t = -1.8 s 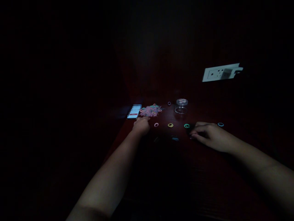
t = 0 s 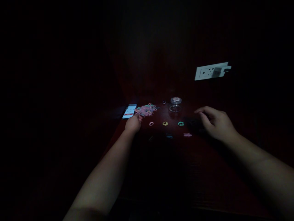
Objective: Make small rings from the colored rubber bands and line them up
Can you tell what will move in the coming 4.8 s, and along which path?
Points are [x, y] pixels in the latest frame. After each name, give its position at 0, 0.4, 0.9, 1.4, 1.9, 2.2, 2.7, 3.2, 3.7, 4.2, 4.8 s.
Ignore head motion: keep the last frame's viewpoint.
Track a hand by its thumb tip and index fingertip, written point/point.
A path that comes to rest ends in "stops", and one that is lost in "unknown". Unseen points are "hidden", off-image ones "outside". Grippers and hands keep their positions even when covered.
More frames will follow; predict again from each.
small purple rubber band: hidden hidden [163, 121] [178, 130] [179, 130] [178, 129] [179, 130] [178, 130] [179, 131] [180, 131] [202, 130]
left hand: [140, 120]/[142, 119] [141, 117]/[143, 117] [161, 121]/[162, 118] [176, 130]/[174, 129] [177, 131]/[175, 130] [178, 135]/[176, 127] [175, 132]/[175, 130] [173, 132]/[173, 132] [174, 133]/[174, 132] [175, 134]/[175, 132] [170, 132]/[169, 133]
right hand: [200, 114]/[195, 114] [209, 109]/[203, 108] [193, 118]/[191, 119] [180, 131]/[179, 132] [182, 131]/[181, 133] [183, 130]/[182, 131] [183, 130]/[182, 132] [188, 123]/[186, 124] [182, 132]/[180, 131] [185, 129]/[184, 131] [205, 130]/[205, 131]

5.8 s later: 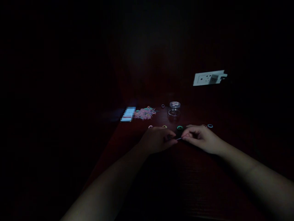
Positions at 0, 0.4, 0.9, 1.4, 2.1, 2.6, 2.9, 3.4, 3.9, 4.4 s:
right hand: [182, 138]/[183, 140] [180, 138]/[181, 141] [180, 140]/[181, 142] [179, 141]/[180, 144] [179, 143]/[181, 145] [178, 144]/[181, 146] [179, 143]/[182, 146] stops

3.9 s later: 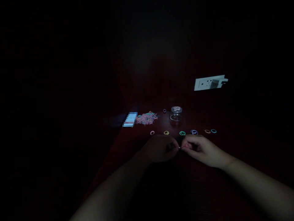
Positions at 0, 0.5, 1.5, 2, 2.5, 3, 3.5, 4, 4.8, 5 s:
small purple rubber band: [180, 148] [180, 148] [181, 147] [180, 146] [180, 146] [180, 145] [180, 146] [181, 146] [197, 134] [201, 139]
left hand: [177, 150]/[178, 149] [176, 148]/[177, 147] [176, 148]/[176, 147] [176, 145]/[177, 146] [177, 145]/[177, 146] [177, 147]/[177, 146] [177, 147]/[177, 146] [177, 146]/[177, 147] [173, 145]/[172, 146] [172, 144]/[171, 146]
right hand: [182, 149]/[186, 152] [183, 149]/[186, 151] [186, 149]/[186, 151] [185, 149]/[187, 151] [186, 149]/[188, 152] [185, 148]/[186, 150] [185, 148]/[186, 150] [184, 150]/[184, 150] [200, 136]/[200, 138] [205, 139]/[204, 140]

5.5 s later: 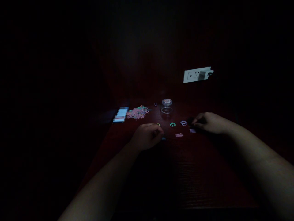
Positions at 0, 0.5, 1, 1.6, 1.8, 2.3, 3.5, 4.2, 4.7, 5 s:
small lilac rubber band: hidden hidden hidden hidden hidden hidden [132, 118] [137, 120] [145, 118] [162, 124]
left hand: [162, 133]/[162, 135] [163, 133]/[162, 135] [159, 130]/[158, 132] [134, 126]/[135, 122] [135, 126]/[137, 121] [136, 124]/[139, 120] [134, 120]/[135, 119] [136, 120]/[138, 121] [143, 119]/[144, 120] [160, 125]/[160, 125]
right hand: [194, 126]/[193, 126] [193, 132]/[192, 132] [193, 133]/[192, 133] [189, 123]/[189, 126] [187, 122]/[187, 126] [184, 123]/[184, 127] [185, 123]/[185, 126] [183, 123]/[183, 127] unknown

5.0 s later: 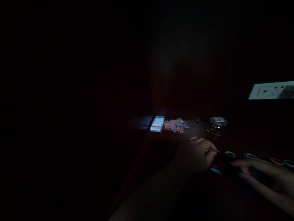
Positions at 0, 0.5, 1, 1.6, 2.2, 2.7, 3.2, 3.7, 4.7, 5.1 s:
small lilac rubber band: [219, 152] [238, 173] [233, 167] [234, 168] [235, 171] [234, 170] [236, 172] stops
left hand: [216, 154]/[215, 152] [237, 171]/[236, 171] [229, 169]/[229, 169] [226, 167]/[226, 167] [228, 170]/[227, 170] [228, 169]/[226, 169] [233, 173]/[231, 171] [232, 173]/[232, 171] stops

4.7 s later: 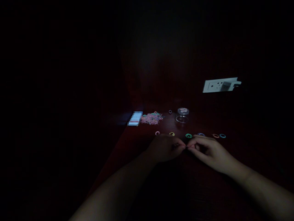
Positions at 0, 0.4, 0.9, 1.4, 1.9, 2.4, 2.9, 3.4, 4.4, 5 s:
small lilac rubber band: [187, 147] [186, 146] [187, 145] [187, 145] [210, 144] [209, 146] [208, 147] [210, 148] stops
left hand: [183, 147]/[184, 147] [183, 146]/[183, 147] [183, 146]/[183, 147] [182, 146]/[182, 147] [178, 145]/[178, 147] [178, 145]/[178, 147] [178, 145]/[178, 147] [171, 139]/[171, 140] [150, 131]/[151, 126] [151, 130]/[151, 126]
right hand: [188, 148]/[189, 151] [189, 147]/[189, 150] [190, 147]/[189, 150] [191, 145]/[191, 149] [213, 144]/[213, 145] [213, 147]/[210, 145] [212, 149]/[211, 149] [214, 152]/[210, 148] [212, 151]/[211, 149] [209, 138]/[210, 140]

